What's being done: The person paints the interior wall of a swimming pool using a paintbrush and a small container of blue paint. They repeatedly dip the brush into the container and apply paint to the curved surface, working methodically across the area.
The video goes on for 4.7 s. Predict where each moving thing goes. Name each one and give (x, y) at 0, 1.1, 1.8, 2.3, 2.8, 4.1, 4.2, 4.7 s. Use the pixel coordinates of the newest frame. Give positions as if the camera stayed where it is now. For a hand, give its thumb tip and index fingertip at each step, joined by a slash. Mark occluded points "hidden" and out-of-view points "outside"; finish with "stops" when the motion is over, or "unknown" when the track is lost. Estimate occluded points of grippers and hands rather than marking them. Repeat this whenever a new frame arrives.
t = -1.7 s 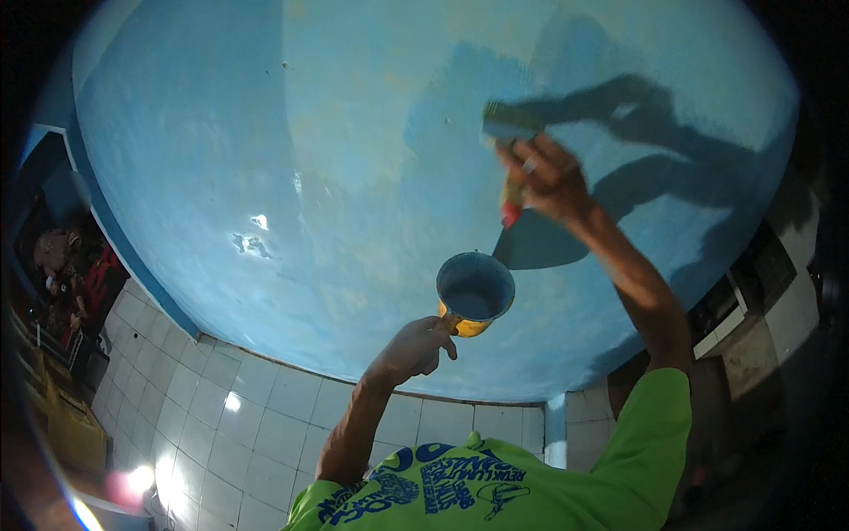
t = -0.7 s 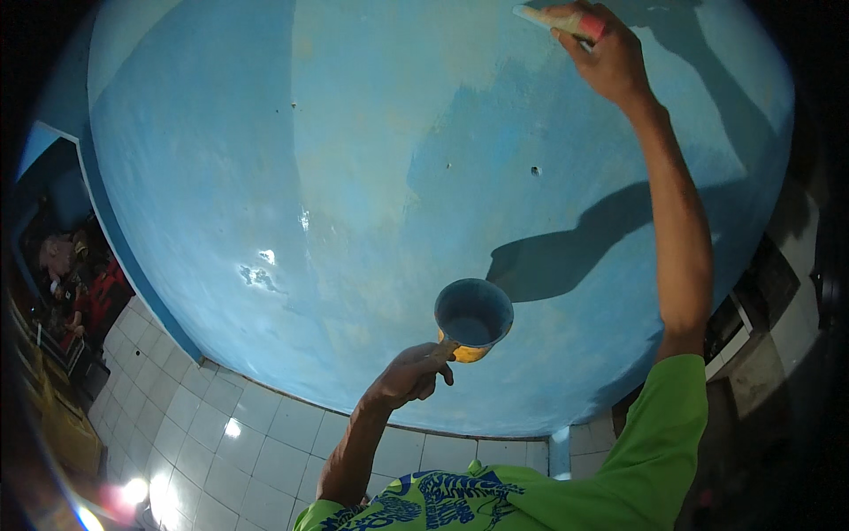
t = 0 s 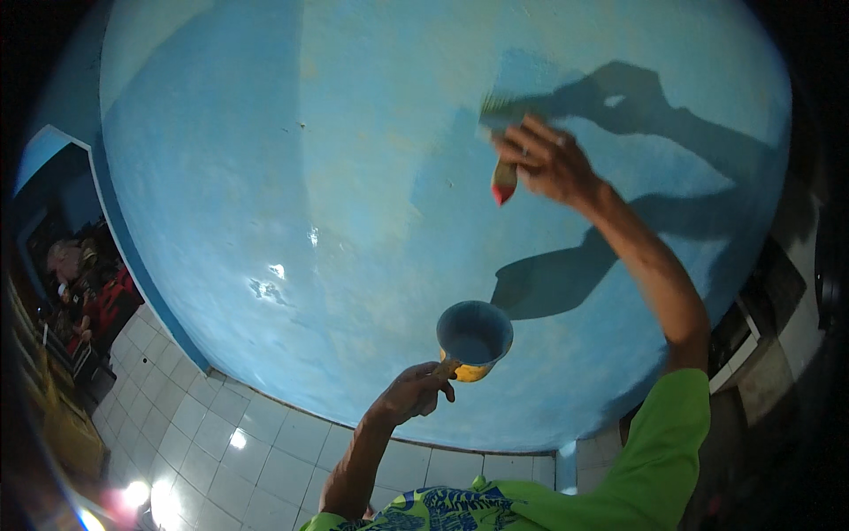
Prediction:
paintbrush with red-tipped handle: (505, 143) (464, 149) (516, 20) (481, 43) (490, 74) (454, 176) (454, 196) (457, 150)
yellow paint dipper with handle: (474, 340) (443, 335) (445, 337) (444, 343) (414, 348) (412, 367) (416, 366) (410, 374)
left hand: (440, 369)/(452, 376) (420, 377)/(431, 378) (414, 373)/(428, 384) (413, 378)/(425, 385) (384, 388)/(395, 395) (380, 399)/(392, 405) stops
right hand: (512, 150)/(487, 137) (481, 139)/(472, 125) (507, 41)/(504, 29) (485, 70)/(471, 53) (481, 90)/(478, 67) (463, 191)/(440, 174) (459, 213)/(435, 199) (459, 165)/(439, 143)

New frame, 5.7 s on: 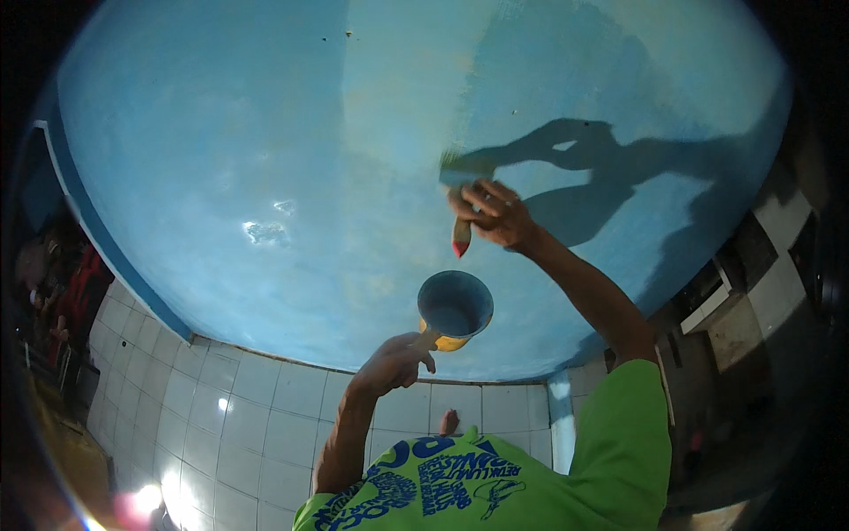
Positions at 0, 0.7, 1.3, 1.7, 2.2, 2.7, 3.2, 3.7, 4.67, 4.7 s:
paintbrush with red-tipped handle: (463, 199) (460, 197) (421, 281) (409, 287) (409, 295) (424, 257) (462, 280) (466, 274) (458, 113) (461, 110)
yellow paint dipper with handle: (454, 309) (434, 305) (410, 294) (406, 298) (405, 301) (407, 304) (408, 298) (417, 297) (454, 264) (455, 265)
left hand: (424, 336)/(433, 348) (414, 349)/(420, 351) (399, 362)/(402, 348) (397, 371)/(398, 353) (398, 379)/(399, 358) (400, 350)/(403, 343) (404, 346)/(408, 340) (407, 333)/(414, 334) (432, 285)/(441, 294) (433, 285)/(441, 296)
right hand: (470, 200)/(453, 193) (457, 212)/(450, 194) (425, 293)/(412, 278) (417, 305)/(401, 289) (421, 311)/(404, 300) (425, 269)/(422, 253) (475, 279)/(471, 273) (479, 278)/(477, 264) (455, 129)/(452, 107) (459, 118)/(457, 96)

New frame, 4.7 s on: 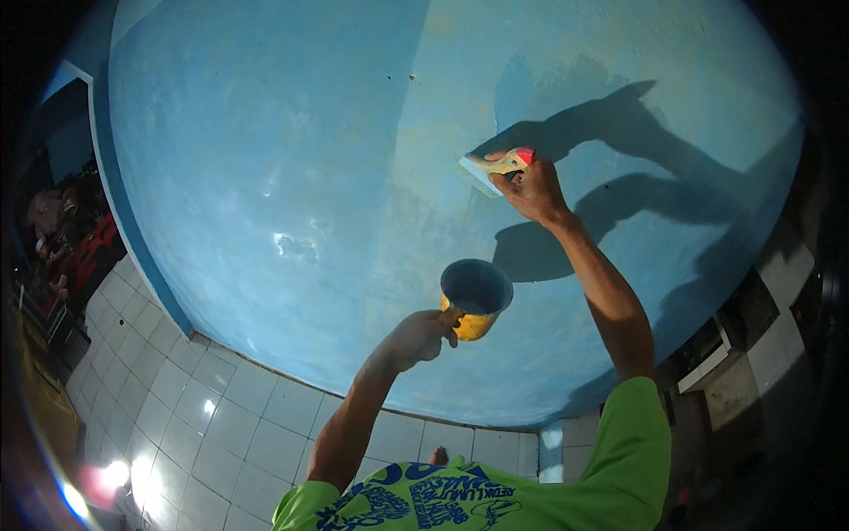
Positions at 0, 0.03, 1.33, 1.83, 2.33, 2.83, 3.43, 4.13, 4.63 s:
paintbrush with red-tipped handle: (496, 166) (499, 164) (546, 90) (505, 46) (521, 106) (479, 203) (484, 216) (513, 171) (473, 179)
yellow paint dipper with handle: (475, 297) (476, 299) (466, 298) (464, 299) (457, 304) (447, 310) (434, 329) stops
left hand: (454, 313)/(459, 324) (454, 313)/(459, 325) (441, 309)/(446, 337) (442, 309)/(445, 340) (430, 319)/(436, 345) (425, 349)/(431, 342) (418, 354)/(423, 362) (415, 364)/(420, 364) (415, 364)/(423, 367)
right hand: (492, 180)/(492, 160) (497, 170)/(498, 151) (550, 100)/(536, 77) (508, 64)/(503, 50) (511, 118)/(512, 102) (483, 203)/(473, 192) (488, 221)/(480, 208) (502, 183)/(499, 166) (471, 192)/(463, 185)

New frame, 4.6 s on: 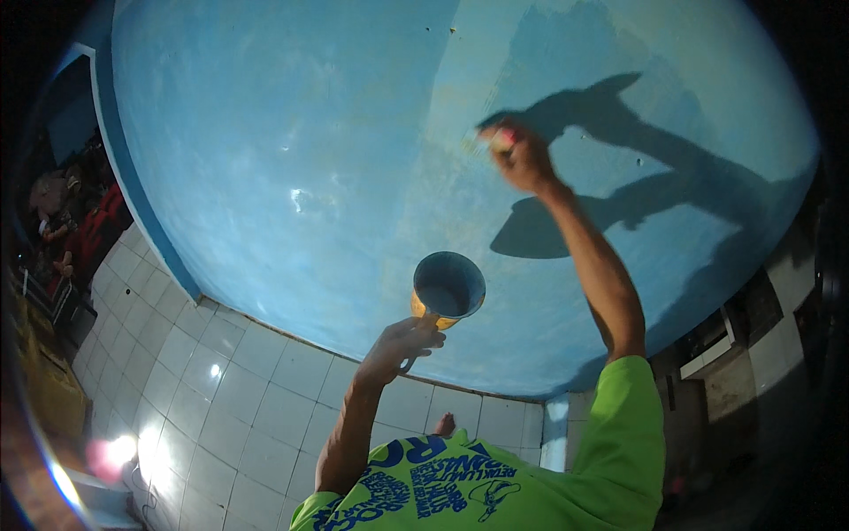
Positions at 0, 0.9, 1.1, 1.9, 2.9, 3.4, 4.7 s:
paintbrush with red-tipped handle: (494, 138) (480, 229) (556, 150) (523, 215) (474, 166) (445, 156) (442, 90)
yellow paint dipper with handle: (447, 289) (442, 294) (438, 295) (457, 294) (451, 264) (431, 264) (405, 273)
left hand: (428, 323)/(435, 327) (422, 328)/(428, 332) (417, 322)/(429, 338) (433, 322)/(438, 326) (436, 306)/(441, 304) (416, 301)/(425, 305) (398, 304)/(405, 316)
right hand: (490, 151)/(483, 143) (487, 232)/(473, 226) (546, 158)/(540, 143) (530, 210)/(520, 195) (477, 178)/(466, 168) (452, 162)/(435, 152) (450, 109)/(438, 98)

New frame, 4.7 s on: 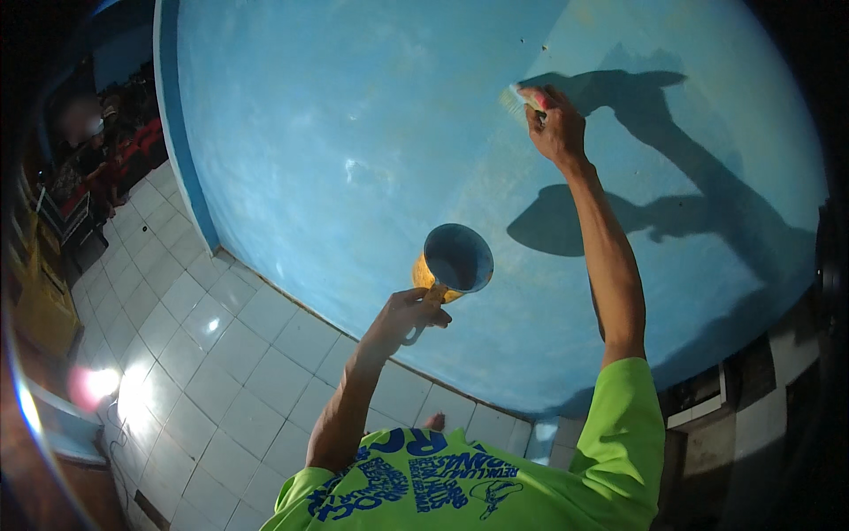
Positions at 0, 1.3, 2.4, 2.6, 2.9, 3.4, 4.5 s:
paintbrush with red-tipped handle: (527, 98) (507, 165) (438, 268) (432, 270) (433, 272) (436, 285) (510, 273)
yellow paint dipper with handle: (454, 263) (446, 280) (430, 280) (430, 280) (429, 279) (435, 278) (447, 275)
left hand: (442, 291)/(441, 305) (430, 310)/(435, 316) (410, 340)/(415, 325) (409, 342)/(415, 324) (412, 344)/(416, 324) (417, 338)/(419, 327) (428, 322)/(433, 322)
right hand: (529, 117)/(521, 104) (508, 178)/(496, 163) (438, 280)/(432, 265) (435, 283)/(433, 273) (438, 283)/(428, 275) (438, 290)/(432, 283) (516, 284)/(518, 270)

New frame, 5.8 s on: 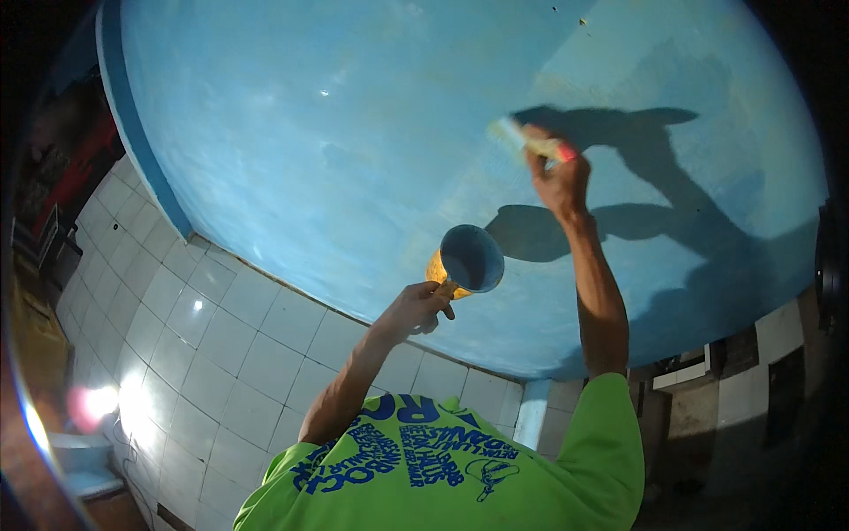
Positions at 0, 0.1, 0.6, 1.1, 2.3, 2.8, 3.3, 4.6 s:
paintbrush with red-tipped handle: (535, 142) (562, 122) (607, 76) (611, 49) (659, 82) (675, 85) (637, 57) (544, 214)
yellow paint dipper with handle: (467, 263) (461, 250) (453, 254) (450, 256) (451, 254) (448, 253) (448, 256) (437, 260)
left hand: (444, 300)/(449, 300) (439, 292)/(445, 290) (430, 293)/(437, 291) (427, 294)/(433, 291) (426, 291)/(430, 291) (423, 290)/(426, 288) (424, 285)/(425, 292) (416, 287)/(412, 302)
right hand: (528, 150)/(529, 135) (551, 122)/(558, 104) (593, 77)/(599, 55) (599, 56)/(606, 35) (645, 93)/(657, 65) (662, 90)/(667, 64) (630, 62)/(630, 45) (532, 215)/(540, 201)

